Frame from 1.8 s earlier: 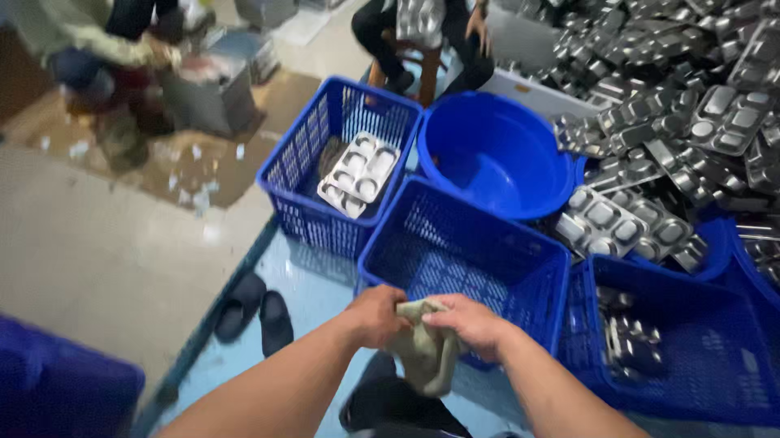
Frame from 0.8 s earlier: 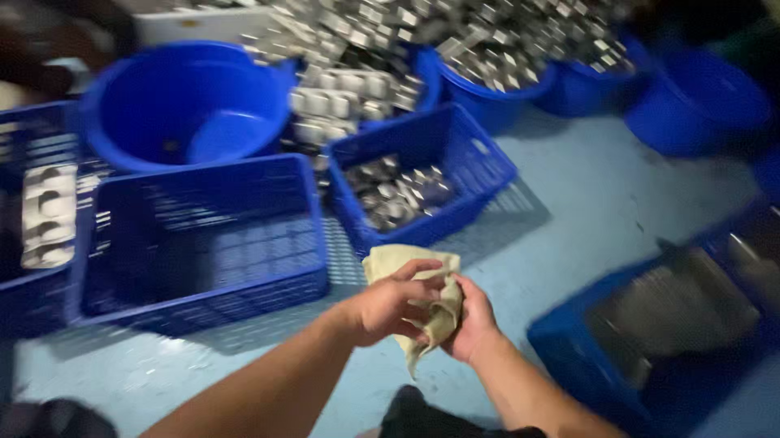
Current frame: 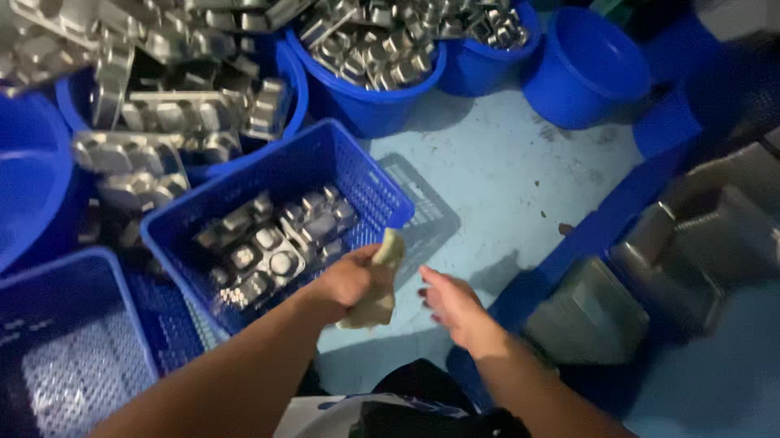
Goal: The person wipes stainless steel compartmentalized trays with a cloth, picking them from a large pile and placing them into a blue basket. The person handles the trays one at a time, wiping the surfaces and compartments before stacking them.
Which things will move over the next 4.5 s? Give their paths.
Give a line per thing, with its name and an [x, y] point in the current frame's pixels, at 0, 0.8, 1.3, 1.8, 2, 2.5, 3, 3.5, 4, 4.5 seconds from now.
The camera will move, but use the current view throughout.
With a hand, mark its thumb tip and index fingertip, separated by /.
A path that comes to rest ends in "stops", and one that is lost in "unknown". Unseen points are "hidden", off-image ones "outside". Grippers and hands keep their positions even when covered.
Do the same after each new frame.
pale green cloth: [378, 282] [370, 147] [348, 70] [362, 12] [357, 5] [338, 30] [320, 31] outside outside [493, 10]
steel compartment tray: [183, 36] [183, 36] [183, 36] [183, 36] [183, 36] [183, 36] [160, 26] outside outside outside
left hand: [390, 278]/[399, 263] [323, 165]/[325, 168] [293, 122]/[297, 131] [314, 20]/[317, 33] [296, 19]/[301, 33] [205, 54]/[223, 77] [155, 72]/[163, 70] outside outside outside
right hand: [422, 272]/[416, 282] [373, 113]/[352, 137] [345, 41]/[330, 71] outside/[349, 14] outside/[343, 8] [340, 5]/[331, 24] [326, 9]/[325, 31] outside outside outside/[491, 0]

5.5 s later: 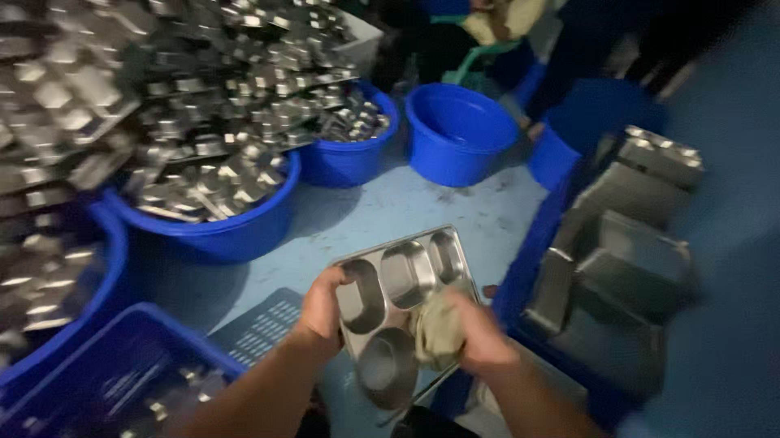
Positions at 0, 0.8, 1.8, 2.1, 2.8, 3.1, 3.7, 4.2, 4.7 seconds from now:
pale green cloth: [438, 331] [434, 406] outside outside hidden hidden hidden hidden hidden
steel compartment tray: [402, 316] outside outside outside outside outside outside outside outside
left hand: [348, 277]/[367, 268] [343, 419]/[359, 398] outside unknown
right hand: [447, 290]/[434, 297] [441, 412]/[444, 380] outside outside unknown

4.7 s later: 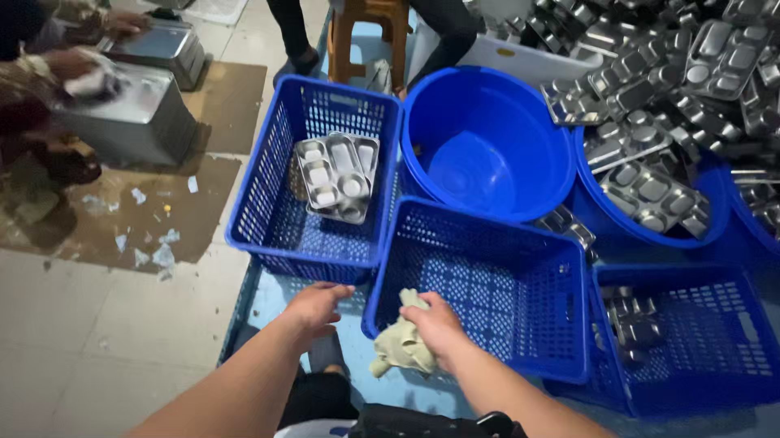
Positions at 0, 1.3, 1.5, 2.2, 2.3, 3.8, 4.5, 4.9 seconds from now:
pale green cloth: [402, 341] outside outside outside outside outside outside outside
left hand: [352, 289]/[340, 287] outside outside outside outside outside outside outside
right hand: [402, 309]/[409, 301] outside outside outside outside outside outside outside

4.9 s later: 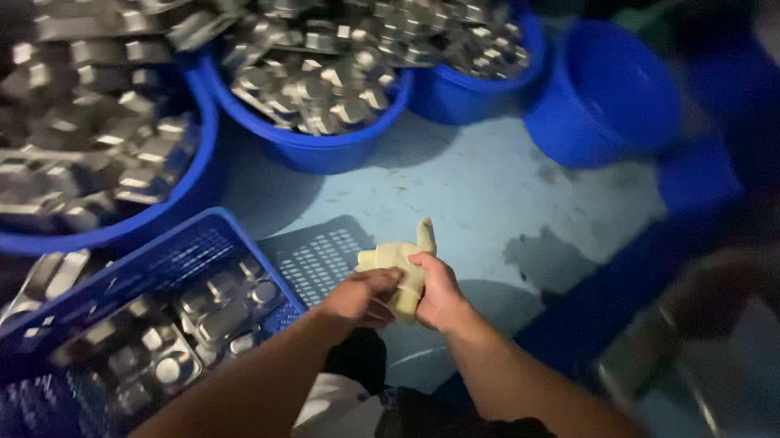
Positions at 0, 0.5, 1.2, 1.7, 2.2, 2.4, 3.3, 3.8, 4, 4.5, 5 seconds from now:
pale green cloth: [400, 270] [342, 161] [232, 115] [233, 132] [226, 122] [229, 122] [148, 51] [147, 101] [72, 183] outside outside
steel compartment tray: [55, 189] [55, 189] [55, 189] [55, 189] [11, 186] outside [31, 49] outside outside outside outside
left hand: [392, 277]/[401, 282] [250, 171]/[261, 185] [151, 145]/[160, 167] [121, 189]/[99, 240] [98, 163]/[61, 210] [78, 134]/[43, 178] [62, 132]/[62, 127] outside [21, 403]/outside outside outside
right hand: [412, 255]/[393, 258] [349, 142]/[337, 155] [236, 95]/[230, 114] [254, 113]/[251, 115] [226, 82]/[225, 93] [221, 91]/[224, 103] outside/[79, 26] [105, 120]/[105, 116] [88, 204]/[81, 176] outside outside

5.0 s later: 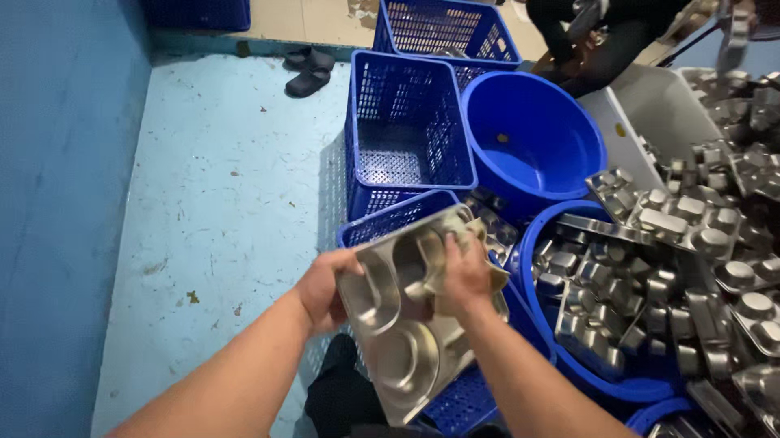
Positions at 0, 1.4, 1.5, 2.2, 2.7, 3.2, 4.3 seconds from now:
pale green cloth: [463, 258] [403, 172] [375, 197] [458, 69] [393, 145] [439, 219] [628, 407]
steel compartment tray: [408, 310] [382, 134] [356, 161] [405, 46] outside hidden hidden
left hand: [364, 266]/[393, 259] [346, 111]/[357, 120] [331, 136]/[337, 150] [373, 9]/[355, 15] [367, 104]/[358, 110] [443, 199]/[443, 217] [667, 367]/[669, 391]
right hand: [446, 239]/[445, 230] [424, 157]/[417, 173] [382, 184]/[373, 194] [445, 69]/[454, 72] [384, 147]/[395, 144] [443, 225]/[444, 217] [641, 399]/[611, 384]

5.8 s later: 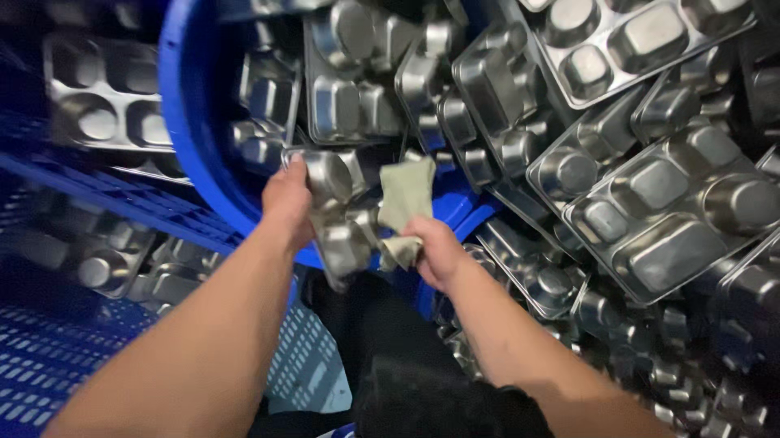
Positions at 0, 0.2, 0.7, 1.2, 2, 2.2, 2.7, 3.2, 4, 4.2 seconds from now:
pale green cloth: [405, 209] [318, 148] outside outside outside [181, 437] outside outside outside outside
steel compartment tray: [341, 213] [336, 240] outside outside outside outside hidden hidden hidden hidden
left hand: [302, 160]/[323, 168] [287, 151]/[321, 168] outside outside outside outside unknown
right hand: [404, 224]/[387, 220] [314, 207]/[319, 152] outside outside outside outside/[105, 408] outside/[160, 352] unknown

